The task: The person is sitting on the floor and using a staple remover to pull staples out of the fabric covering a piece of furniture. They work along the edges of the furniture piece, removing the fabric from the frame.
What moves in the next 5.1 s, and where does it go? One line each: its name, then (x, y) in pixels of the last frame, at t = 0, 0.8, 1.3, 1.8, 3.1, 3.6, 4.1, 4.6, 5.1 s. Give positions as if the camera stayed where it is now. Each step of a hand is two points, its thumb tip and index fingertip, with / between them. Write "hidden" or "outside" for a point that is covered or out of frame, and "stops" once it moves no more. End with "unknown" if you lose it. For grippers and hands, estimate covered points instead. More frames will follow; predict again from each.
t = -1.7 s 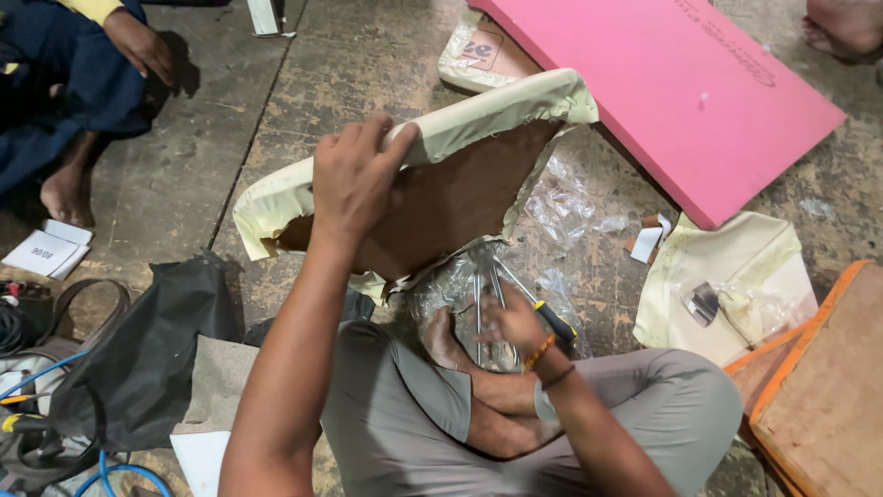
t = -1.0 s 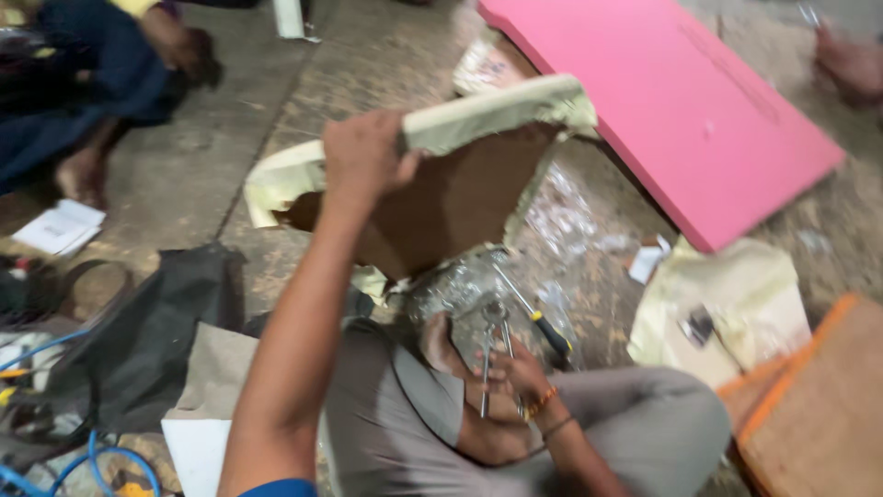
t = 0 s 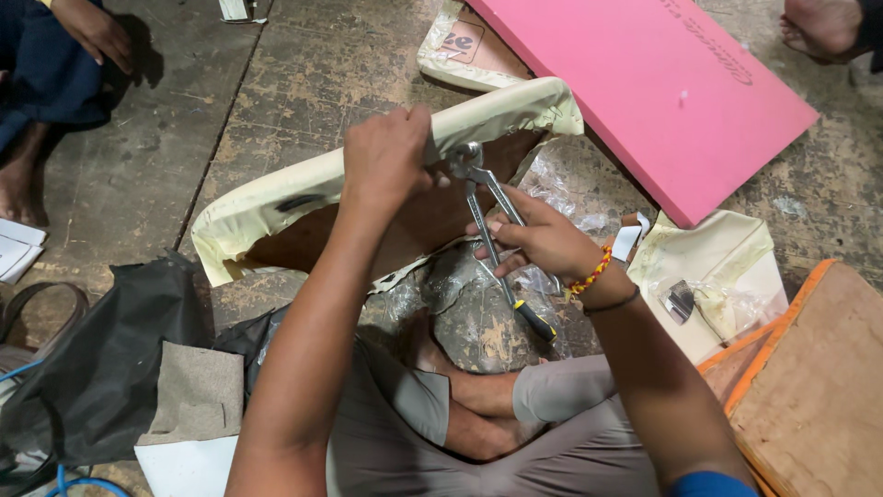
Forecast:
steel pincers: (487, 200) (492, 196) (491, 198) (486, 228) (507, 217) (543, 174) (544, 180) (556, 172) (533, 239)
left hand: (436, 181)/(414, 128) (444, 189)/(415, 129) (444, 189)/(415, 130) (452, 173)/(413, 126) (442, 154)/(414, 130) (444, 153)/(415, 133) (440, 153)/(413, 132) (442, 151)/(413, 132) (440, 143)/(409, 124)
right hand: (496, 224)/(485, 187) (497, 219)/(490, 186) (500, 215)/(488, 185) (482, 244)/(484, 211) (507, 230)/(509, 194) (553, 191)/(534, 168) (542, 206)/(542, 173) (555, 195)/(554, 166) (533, 253)/(532, 217)

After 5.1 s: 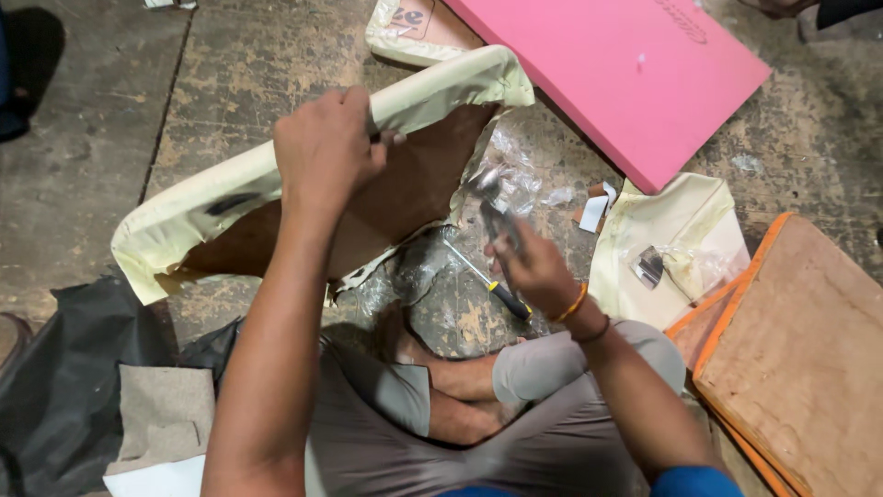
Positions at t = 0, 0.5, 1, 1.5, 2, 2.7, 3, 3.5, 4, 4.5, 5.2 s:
steel pincers: (499, 225) (521, 147) (473, 174) (517, 138) (455, 198) (466, 280) (466, 282) (479, 230) (507, 151) (461, 184) (481, 155)
left hand: (393, 134)/(357, 116) (395, 146)/(359, 123) (393, 139)/(357, 121) (392, 139)/(357, 122) (389, 143)/(354, 119) (468, 85)/(492, 70) (474, 92)/(477, 84) (448, 43)/(437, 47) stops
right hand: (500, 239)/(496, 202) (530, 158)/(508, 139) (485, 197)/(487, 159) (527, 157)/(505, 143) (458, 225)/(460, 190) (467, 289)/(460, 272) (464, 288)/(457, 273) (483, 243)/(473, 215) (519, 166)/(497, 142) (456, 203)/(459, 174) (476, 184)/(477, 162)

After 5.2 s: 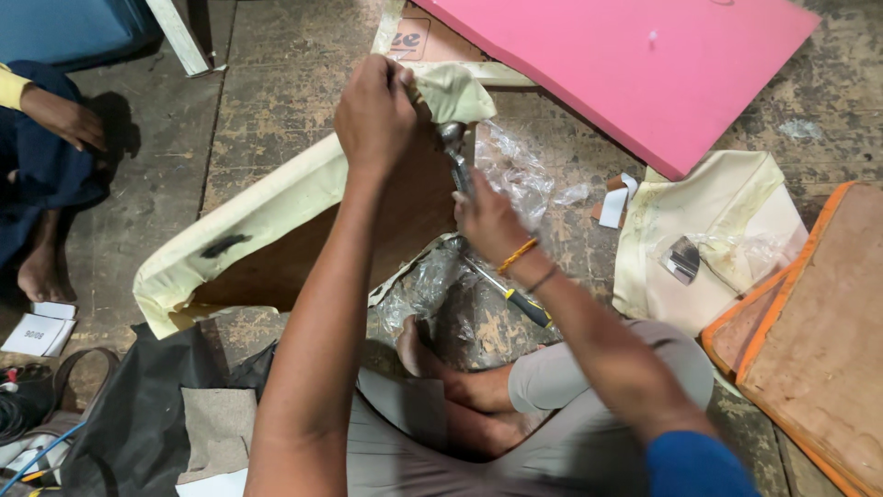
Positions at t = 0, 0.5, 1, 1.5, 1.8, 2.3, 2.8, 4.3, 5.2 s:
wooden seat panel with cream fabric cover: (320, 214) (319, 213) (325, 217) (328, 214) (333, 216) (329, 214) (331, 211) (343, 203) (334, 201)
steel pincers: (459, 168) (494, 254) (476, 280) (463, 259) (490, 185) (495, 178) (456, 217) (459, 228) (478, 186)
left hand: (402, 71)/(392, 80) (405, 60)/(394, 60) (461, 107)/(480, 81) (482, 87)/(470, 74) (485, 77)/(468, 77) (484, 77)/(464, 83) (480, 72)/(463, 80) (464, 84)/(467, 78) (468, 84)/(468, 81)
right hand: (458, 197)/(458, 175) (492, 258)/(488, 236) (467, 281)/(463, 272) (469, 267)/(456, 247) (505, 197)/(478, 176) (511, 171)/(477, 168) (453, 230)/(450, 212) (457, 241)/(453, 220) (474, 196)/(469, 185)

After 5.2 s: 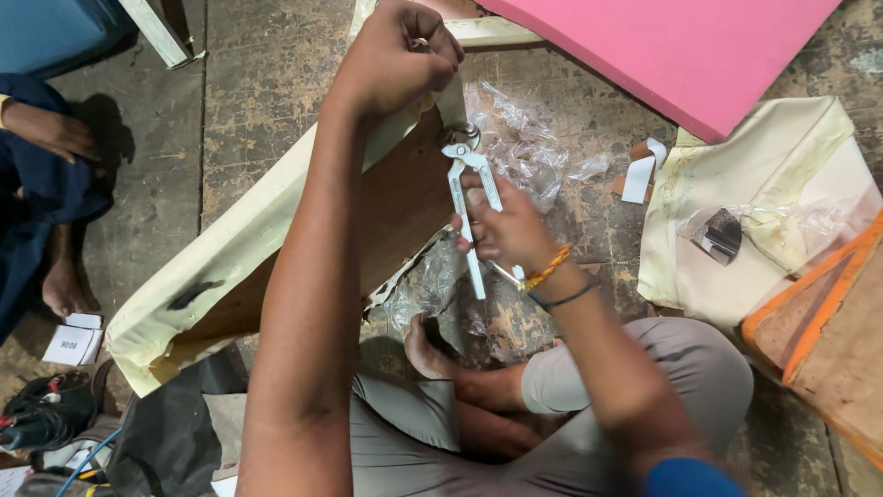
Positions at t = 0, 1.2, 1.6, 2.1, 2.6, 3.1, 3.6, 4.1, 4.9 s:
steel pincers: (472, 186) (437, 236) (473, 202) (448, 227) (471, 221) (473, 217) (472, 228) (482, 216) (470, 228)
left hand: (443, 72)/(443, 69) (440, 74)/(442, 71) (440, 73)/(440, 71) (439, 74)/(445, 65) (436, 75)/(444, 62) (435, 74)/(434, 70) (430, 69)/(418, 75) stops
right hand: (466, 200)/(462, 184) (436, 253)/(429, 231) (482, 209)/(464, 196) (438, 245)/(439, 224) (477, 223)/(460, 214) (476, 221)/(464, 216) (468, 235)/(455, 224) (492, 212)/(472, 211) (467, 232)/(457, 220)

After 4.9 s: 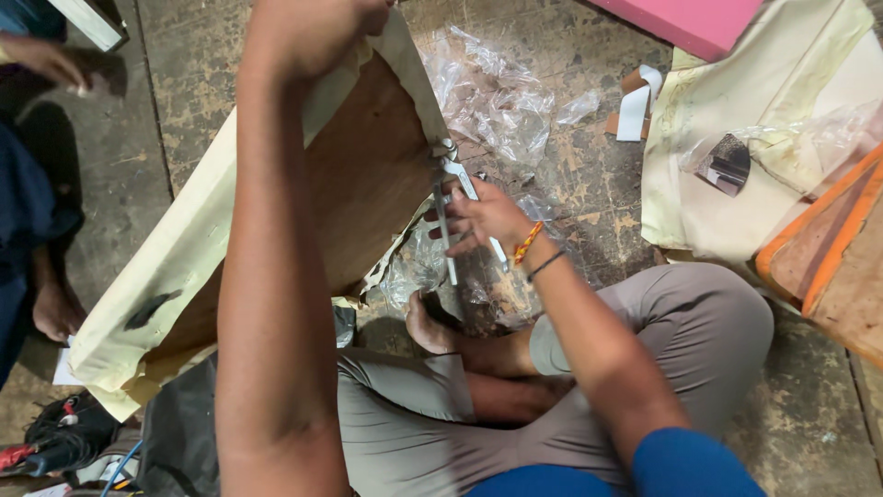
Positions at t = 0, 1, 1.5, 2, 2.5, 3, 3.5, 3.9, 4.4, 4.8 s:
wooden seat panel with cream fabric cover: (269, 214) (258, 221) (137, 344) (110, 358) (105, 362) (103, 365) (112, 349) (98, 362) (117, 343) (115, 340)
steel pincers: (457, 192) (466, 253) (346, 284) (331, 268) (319, 272) (382, 256) (465, 269) (356, 281) (328, 265) (340, 258)
left hand: (378, 18)/(365, 17) (264, 52)/(246, 23) outside outside outside outside outside outside outside outside
right hand: (454, 196)/(442, 185) (461, 256)/(456, 241) (359, 305)/(330, 285) (338, 299)/(330, 277) (324, 284)/(311, 270) (404, 282)/(391, 254) (486, 289)/(478, 261) (363, 289)/(348, 278) (326, 269)/(320, 269) (342, 268)/(334, 256)

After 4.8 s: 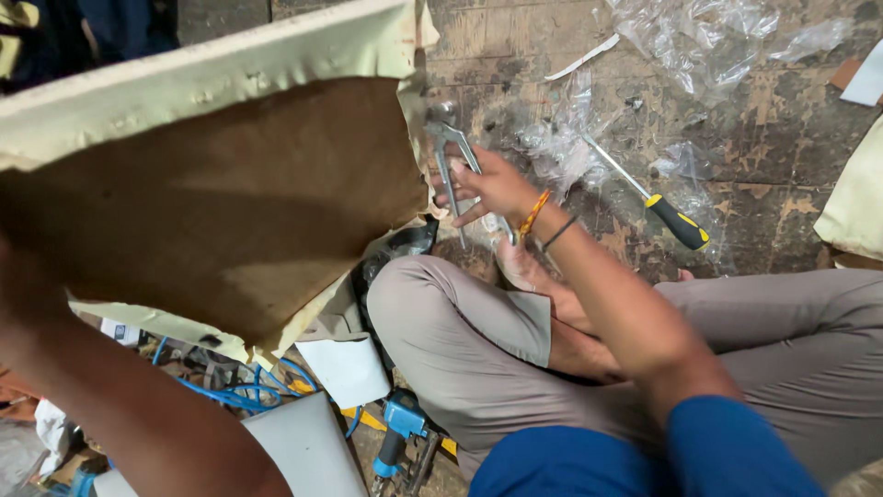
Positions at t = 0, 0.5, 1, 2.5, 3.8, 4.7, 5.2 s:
wooden seat panel with cream fabric cover: (214, 179) (214, 177) (204, 182) (220, 260) (176, 309) (157, 322) (168, 335)
steel pincers: (454, 155) (440, 136) (437, 176) (348, 84) (385, 233) (341, 232) (371, 200)
left hand: outside/(32, 194) outside/(22, 198) outside/(11, 214) outside (274, 174)/(264, 173) (271, 194)/(263, 198) (278, 196)/(271, 202)
right hand: (457, 166)/(445, 152) (460, 166)/(453, 136) (441, 179)/(424, 171) (356, 146)/(357, 83) (390, 260)/(366, 225) (359, 231)/(322, 236) (392, 234)/(378, 203)

